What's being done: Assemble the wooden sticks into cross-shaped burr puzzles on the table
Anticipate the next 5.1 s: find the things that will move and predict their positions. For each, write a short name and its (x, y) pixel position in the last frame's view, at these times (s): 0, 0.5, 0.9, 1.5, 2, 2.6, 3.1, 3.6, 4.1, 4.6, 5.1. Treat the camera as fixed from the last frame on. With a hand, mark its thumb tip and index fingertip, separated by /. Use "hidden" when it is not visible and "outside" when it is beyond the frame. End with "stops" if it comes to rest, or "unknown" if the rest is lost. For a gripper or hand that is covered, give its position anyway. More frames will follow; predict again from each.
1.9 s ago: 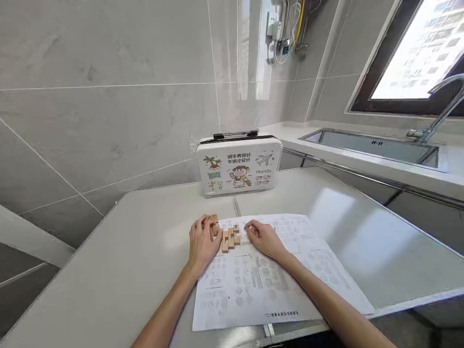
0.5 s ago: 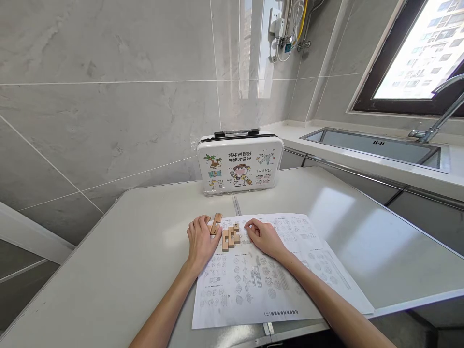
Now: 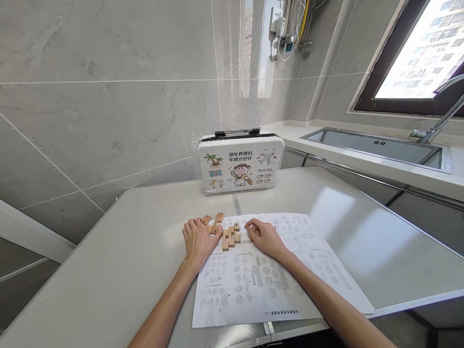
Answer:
flat slotted wooden stick: (217, 223) (217, 223) (216, 223) (213, 220) (212, 217) (232, 224) (240, 221) (238, 227) (243, 222) stops
flat slotted wooden stick: (207, 220) (205, 220) (206, 219) (204, 216) (204, 215) (222, 216) (226, 215) (232, 229) (243, 213) stops
flat slotted wooden stick: hidden hidden hidden hidden hidden (195, 237) (195, 237) (195, 237) (195, 237) (197, 228) (201, 217)
left hand: (219, 226)/(204, 221) (219, 226)/(203, 221) (218, 226)/(206, 221) (214, 224)/(209, 222) (210, 222)/(208, 223) (224, 222)/(225, 228) (226, 225)/(227, 215) (233, 232)/(237, 223) (221, 231)/(221, 214) (199, 225)/(190, 230) (204, 217)/(204, 217)
right hand: (250, 228)/(246, 232) (249, 228)/(246, 231) (249, 228)/(247, 231) (249, 228)/(247, 231) (249, 228)/(246, 231) (246, 224)/(243, 228) (251, 218)/(248, 225) (248, 227)/(240, 230) (256, 214)/(247, 214) stops

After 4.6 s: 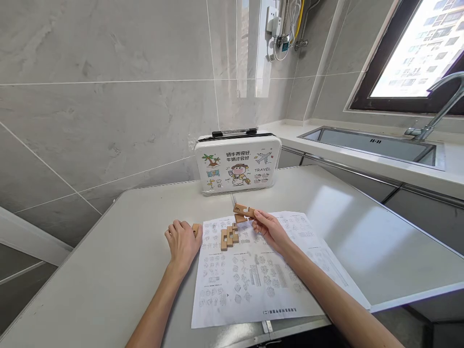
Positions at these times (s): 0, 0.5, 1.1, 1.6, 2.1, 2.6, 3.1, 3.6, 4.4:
flat slotted wooden stick: (242, 218) (241, 219) (235, 225) (233, 227) (234, 230) hidden hidden hidden hidden
flat slotted wooden stick: (244, 211) (244, 211) (236, 221) (233, 224) (234, 227) (236, 229) (232, 226) (225, 229) (231, 221)
flat slotted wooden stick: (195, 229) (199, 218) (217, 223) (219, 223) (222, 224) (224, 224) (229, 221) (236, 225) (240, 226)
left hand: (198, 226)/(189, 230) (202, 218)/(202, 217) (219, 223)/(227, 222) unknown
right hand: (255, 212)/(249, 214) (255, 212)/(248, 213) (246, 222)/(243, 226) (245, 224)/(239, 227) (243, 227)/(238, 229) (241, 230)/(235, 229) (242, 227)/(235, 225) (237, 234)/(236, 240) (238, 232)/(239, 238)

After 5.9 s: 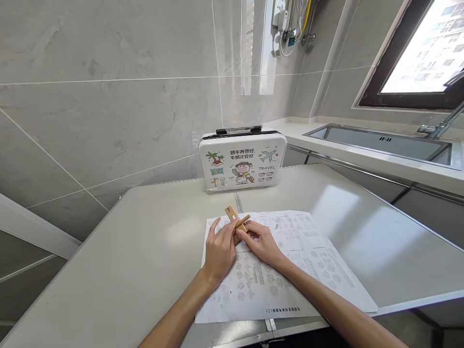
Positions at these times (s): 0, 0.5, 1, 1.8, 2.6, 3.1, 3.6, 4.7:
flat slotted wooden stick: hidden hidden (242, 224) (250, 216) (249, 221) (246, 225) (237, 231) (241, 229)
flat slotted wooden stick: (234, 217) (234, 218) (226, 216) (238, 224) (239, 225) (240, 227) (242, 229) (247, 229)
flat slotted wooden stick: (243, 221) (241, 220) (225, 217) (242, 223) stops
left hand: (232, 233)/(241, 220) (231, 233)/(239, 221) (225, 222)/(228, 215) (235, 232)/(243, 223) (236, 233)/(244, 225) (237, 234)/(244, 225) (240, 241)/(235, 217) (246, 238)/(237, 216)
right hand: (239, 231)/(242, 240) (238, 233)/(241, 241) (253, 215)/(247, 217) (259, 213)/(257, 215) (256, 215)/(257, 218) (251, 221)/(249, 222) (246, 227)/(244, 228) (252, 221)/(249, 221)

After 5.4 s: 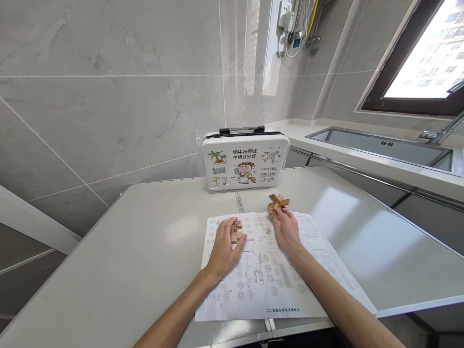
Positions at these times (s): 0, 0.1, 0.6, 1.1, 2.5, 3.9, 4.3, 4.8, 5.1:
flat slotted wooden stick: (279, 203) (287, 205) (297, 205) stops
flat slotted wooden stick: (276, 202) (284, 204) (294, 203) (295, 204) stops
flat slotted wooden stick: (278, 205) (285, 206) (294, 207) stops
short notched wooden block: hidden hidden hidden hidden (227, 238) (223, 228) stops
right hand: (276, 206)/(284, 211) (280, 206)/(288, 211) (290, 204)/(298, 210) (291, 205)/(297, 210) (243, 233)/(243, 232) (244, 239)/(241, 233) (248, 237)/(244, 233) (247, 231)/(246, 229) (247, 229)/(245, 230)

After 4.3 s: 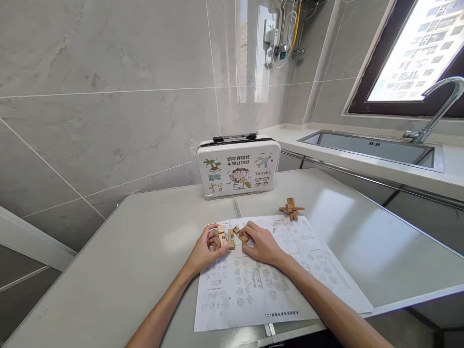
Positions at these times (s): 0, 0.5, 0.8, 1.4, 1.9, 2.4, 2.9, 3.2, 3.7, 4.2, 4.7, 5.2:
short notched wooden block: (222, 236) (221, 234) (222, 234) (226, 236) (230, 240) (234, 245) (235, 247) (235, 248) (235, 245) (216, 232) stops
short notched wooden block: (231, 239) (231, 239) (231, 239) hidden hidden hidden hidden hidden hidden (230, 241) (235, 237) (242, 230)
short notched wooden block: (240, 235) (242, 233) (242, 233) (238, 228) (233, 243) (232, 244) (232, 244) (233, 244) (233, 240) (215, 227) stops
left hand: (228, 246)/(221, 228) (228, 243)/(222, 226) (229, 243)/(222, 226) (233, 247)/(225, 226) (239, 253)/(233, 231) (242, 260)/(236, 234) (243, 261)/(236, 236) (243, 262)/(237, 238) (242, 256)/(235, 235) (225, 233)/(217, 223) (226, 234)/(218, 224) (228, 236)/(220, 224)
right hand: (247, 242)/(242, 239) (245, 237)/(244, 235) (245, 235)/(243, 236) (242, 230)/(240, 230) (237, 241)/(239, 240) (237, 240)/(241, 240) (238, 240)/(241, 240) (239, 239)/(242, 240) (239, 235)/(239, 237) (236, 255)/(228, 244) (237, 247)/(234, 244) (242, 231)/(240, 221)

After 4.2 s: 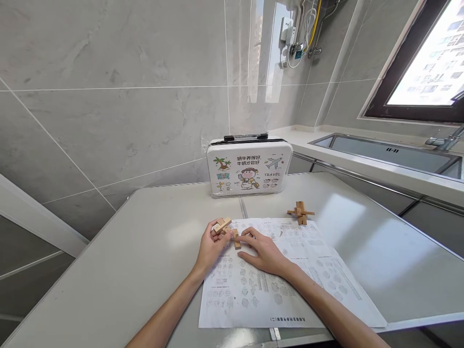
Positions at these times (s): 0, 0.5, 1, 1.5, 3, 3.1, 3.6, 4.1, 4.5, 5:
short notched wooden block: (223, 229) (225, 228) (227, 230) (233, 232) (234, 234) (235, 235) (238, 239) stops
short notched wooden block: (236, 239) (242, 236) (249, 229) (260, 226) (247, 234) (246, 234) (242, 237) (240, 239) stops
short notched wooden block: (222, 224) (224, 224) (225, 226) (231, 228) (232, 229) (233, 230) (234, 234) (235, 236) (235, 235) (238, 238)
left hand: (232, 231)/(224, 221) (233, 232)/(225, 222) (235, 234)/(227, 222) (240, 240)/(233, 225) (243, 244)/(234, 226) (244, 245)/(235, 226) (246, 250)/(238, 227) (247, 251)/(242, 228) stops
right hand: (242, 253)/(235, 242) (243, 246)/(240, 243) (250, 230)/(247, 220) (252, 227)/(250, 223) (247, 237)/(245, 232) (247, 238)/(243, 232) (247, 238)/(241, 232) (246, 241)/(240, 234) (248, 234)/(243, 230) (247, 235)/(248, 246)

